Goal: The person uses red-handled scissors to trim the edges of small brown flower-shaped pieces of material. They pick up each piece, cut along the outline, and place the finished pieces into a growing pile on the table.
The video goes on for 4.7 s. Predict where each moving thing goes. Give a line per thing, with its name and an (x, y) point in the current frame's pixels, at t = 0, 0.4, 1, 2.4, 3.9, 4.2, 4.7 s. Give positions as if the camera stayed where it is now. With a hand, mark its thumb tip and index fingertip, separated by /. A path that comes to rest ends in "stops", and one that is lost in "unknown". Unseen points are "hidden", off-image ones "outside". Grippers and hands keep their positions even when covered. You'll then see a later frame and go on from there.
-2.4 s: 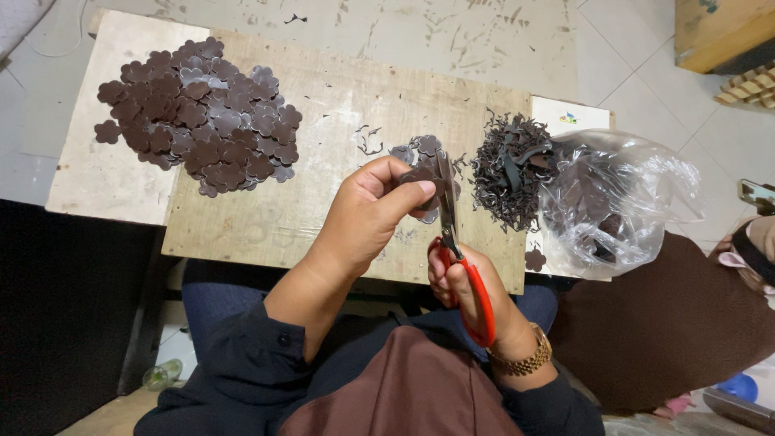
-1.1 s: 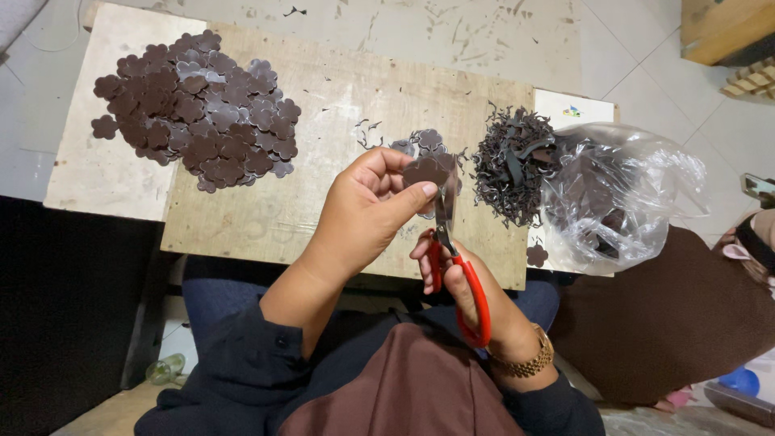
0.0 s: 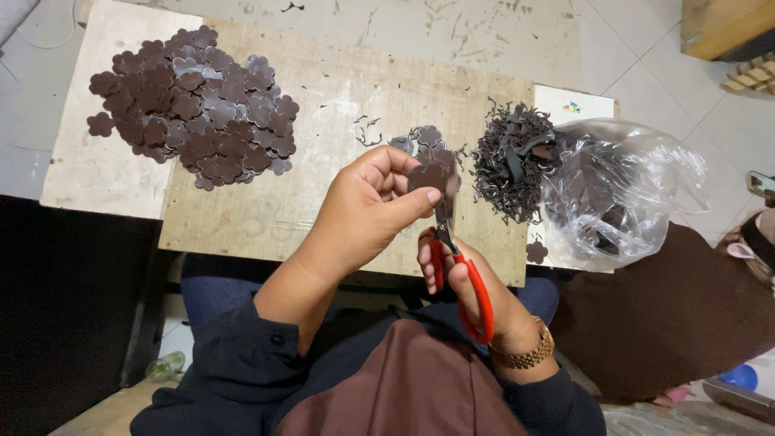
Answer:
red-handled scissors: (447, 239) (447, 236) (443, 238) (443, 239) (449, 229) (468, 214) (535, 216)
brown flower-shaped piece: (427, 182) (426, 180) (424, 182) (428, 190) (430, 190) (420, 194) (445, 216)
left hand: (431, 191)/(425, 175) (431, 187)/(426, 174) (429, 192)/(422, 178) (430, 197)/(424, 196) (434, 195)/(432, 195) (424, 197)/(424, 181) (440, 223)/(437, 226)
right hand: (462, 268)/(421, 261) (463, 267)/(429, 264) (459, 276)/(420, 264) (466, 270)/(421, 268) (457, 249)/(432, 263) (472, 225)/(442, 241) (477, 248)/(481, 237)

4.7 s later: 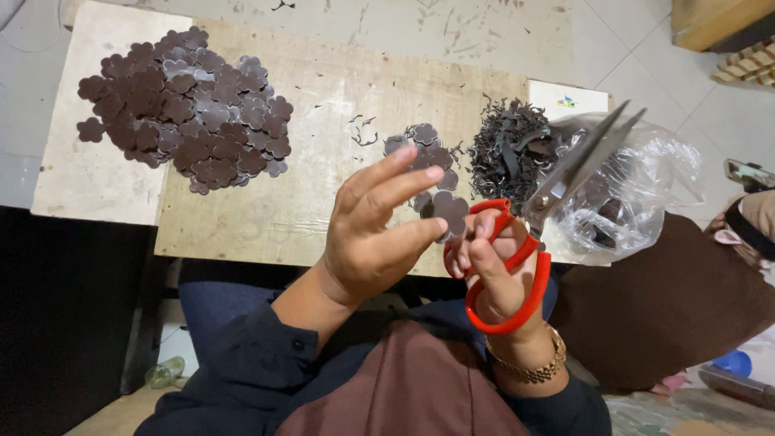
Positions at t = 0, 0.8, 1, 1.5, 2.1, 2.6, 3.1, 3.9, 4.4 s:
red-handled scissors: (535, 212) (527, 215) (530, 209) (472, 221) (452, 224) (446, 223) (434, 232) stops
brown flower-shaped piece: (446, 214) (444, 225) (451, 230) (432, 182) (403, 173) (403, 172) (405, 173) stops
left hand: (440, 222)/(438, 225) (438, 225)/(395, 117) (432, 228)/(444, 196) (415, 192)/(405, 173) (406, 184)/(403, 178) (411, 179)/(415, 176) (413, 179)/(427, 181) stops
right hand: (478, 246)/(482, 235) (456, 237)/(481, 231) (468, 232)/(485, 231) (434, 243)/(445, 233) (423, 249)/(435, 230) (424, 251)/(433, 221) (442, 252)/(406, 245) (439, 252)/(409, 247) (437, 249)/(416, 255)

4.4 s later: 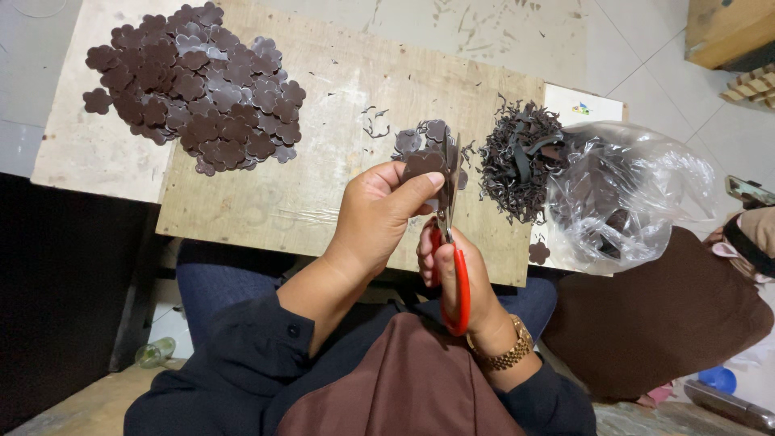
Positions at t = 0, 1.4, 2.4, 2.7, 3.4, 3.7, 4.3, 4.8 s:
brown flower-shaped piece: (425, 170) (421, 171) (422, 178) (422, 178) (418, 181) stops
left hand: (433, 177)/(439, 181) (425, 182)/(430, 189) (428, 188)/(429, 196) (427, 187)/(432, 192) (425, 190)/(430, 193) stops
right hand: (446, 248)/(422, 252) (451, 254)/(421, 259) (459, 263)/(424, 264) (461, 260)/(429, 267) (465, 264)/(425, 267) (465, 264)/(430, 273) stops

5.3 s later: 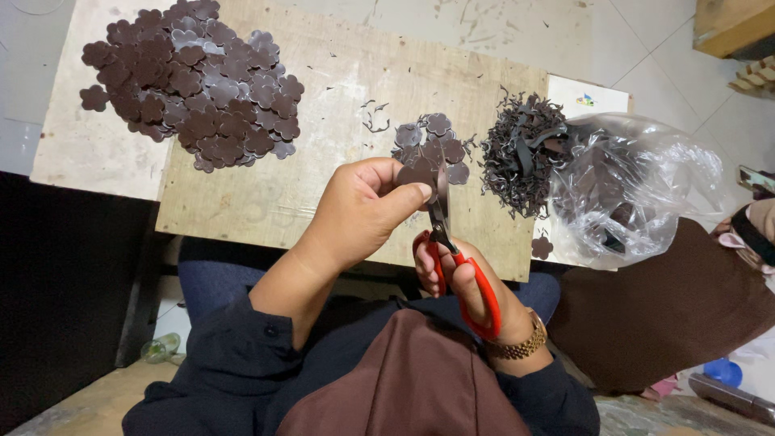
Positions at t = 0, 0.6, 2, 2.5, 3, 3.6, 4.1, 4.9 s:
brown flower-shaped piece: (417, 178) (418, 183) (412, 186) (420, 185) (421, 184) (423, 185) (426, 186) (431, 189)
right hand: (470, 267)/(428, 272) (467, 276)/(420, 268) (460, 267)/(423, 269) (463, 264)/(420, 271) (467, 263)/(427, 272) (465, 269)/(425, 268) (465, 271)/(414, 263) (466, 263)/(415, 251)

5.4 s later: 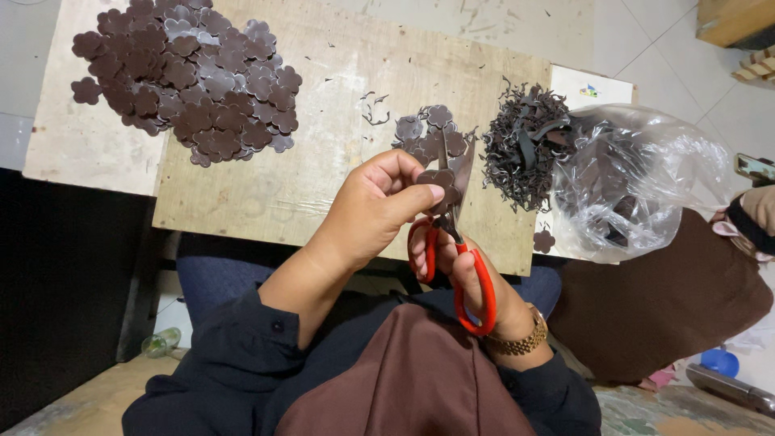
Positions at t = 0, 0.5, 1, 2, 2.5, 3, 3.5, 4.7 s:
brown flower-shaped piece: (437, 189) (439, 187) (430, 180) (412, 171) (405, 161) (411, 165) stops
left hand: (435, 191)/(426, 187) (437, 188)/(430, 184) (426, 177)/(418, 175) (414, 166)/(406, 162) (414, 168)/(408, 151) (416, 172)/(410, 152) (422, 175)/(416, 159) (413, 171)/(407, 152)
right hand: (470, 256)/(414, 251) (466, 242)/(431, 254) (458, 238)/(435, 257) (449, 246)/(431, 262) (446, 239)/(431, 263) (438, 250)/(405, 251) (439, 251)/(412, 249) (446, 243)/(427, 263)

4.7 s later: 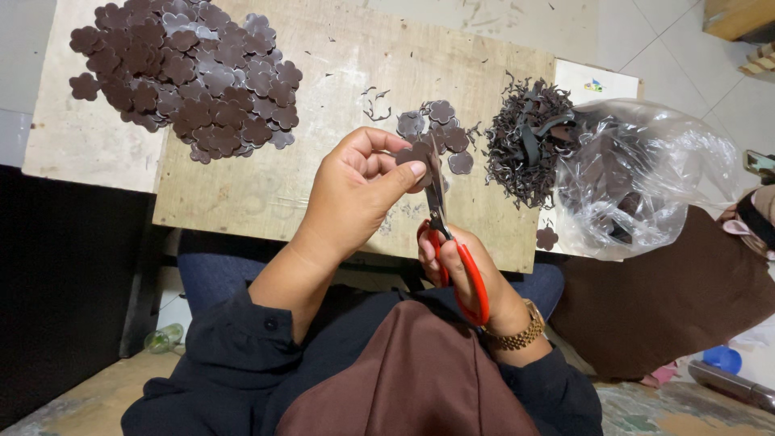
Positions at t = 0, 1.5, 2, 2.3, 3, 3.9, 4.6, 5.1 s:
brown flower-shaped piece: (415, 165) (428, 180) (433, 188) (430, 188) (432, 189) (423, 183) (411, 170) (408, 164)
left hand: (415, 168)/(409, 149) (431, 181)/(430, 176) (435, 182)/(433, 185) (433, 182)/(431, 183) (432, 184)/(430, 184) (424, 181)/(421, 178) (409, 164)/(408, 164) (405, 162)/(402, 160)
right hand: (448, 241)/(429, 260) (458, 242)/(422, 258) (460, 245)/(420, 256) (459, 239)/(422, 257) (468, 255)/(426, 266) (454, 243)/(432, 261) (445, 244)/(431, 263) (441, 244)/(429, 261)

